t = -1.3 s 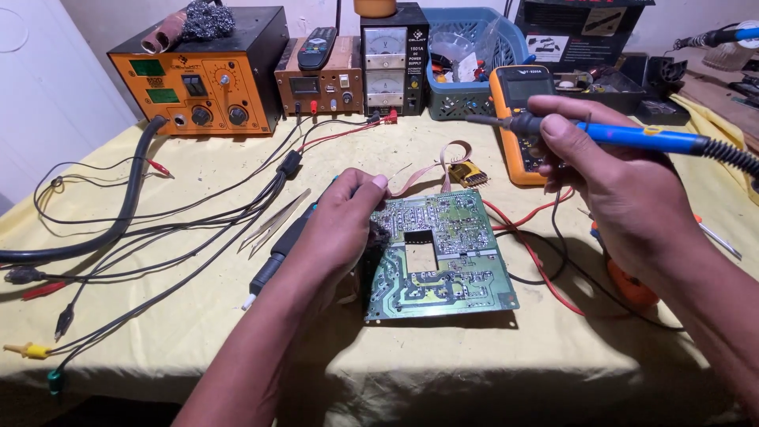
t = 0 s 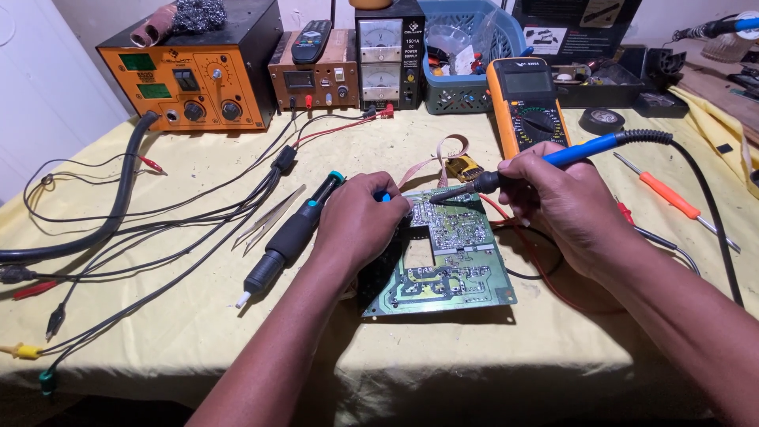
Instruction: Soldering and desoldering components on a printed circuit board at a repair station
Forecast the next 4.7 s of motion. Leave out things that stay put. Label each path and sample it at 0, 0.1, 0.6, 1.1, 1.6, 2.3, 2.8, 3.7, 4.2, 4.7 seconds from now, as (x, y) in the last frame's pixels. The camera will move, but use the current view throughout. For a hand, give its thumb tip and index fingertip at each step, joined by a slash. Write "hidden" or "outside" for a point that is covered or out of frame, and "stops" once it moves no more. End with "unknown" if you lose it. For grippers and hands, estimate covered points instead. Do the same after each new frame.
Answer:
blue soldering iron: (534, 165) (533, 164) (531, 151) (531, 150) (529, 149) stops
solder wire on small blue spool: (383, 197) (383, 197) (384, 199) (384, 199) (386, 200) (396, 196) (397, 195) (397, 191) (402, 194) (367, 167)
left hand: (405, 200)/(401, 210) (406, 201)/(402, 209) (407, 199)/(402, 209) (408, 200)/(404, 208) (407, 203)/(405, 209) (407, 203)/(411, 211) (406, 201)/(410, 206) (409, 204)/(413, 206) (416, 208)/(418, 212) (389, 182)/(389, 185)
right hand: (504, 167)/(514, 173) (504, 166)/(511, 172) (497, 158)/(512, 164) (497, 157)/(510, 160) (496, 157)/(508, 160) (498, 156)/(499, 161) stops

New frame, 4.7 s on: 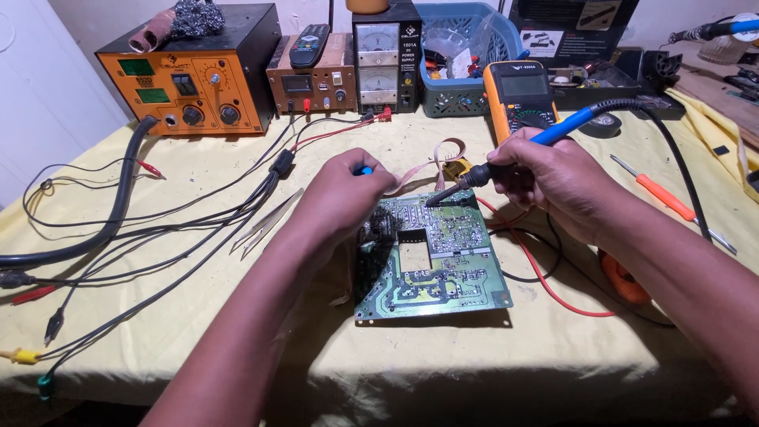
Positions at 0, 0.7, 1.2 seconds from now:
solder wire on small blue spool: (364, 171) (357, 181) (335, 203)
left hand: (386, 185)/(386, 189) (356, 178)/(364, 194) (369, 207)/(368, 204)

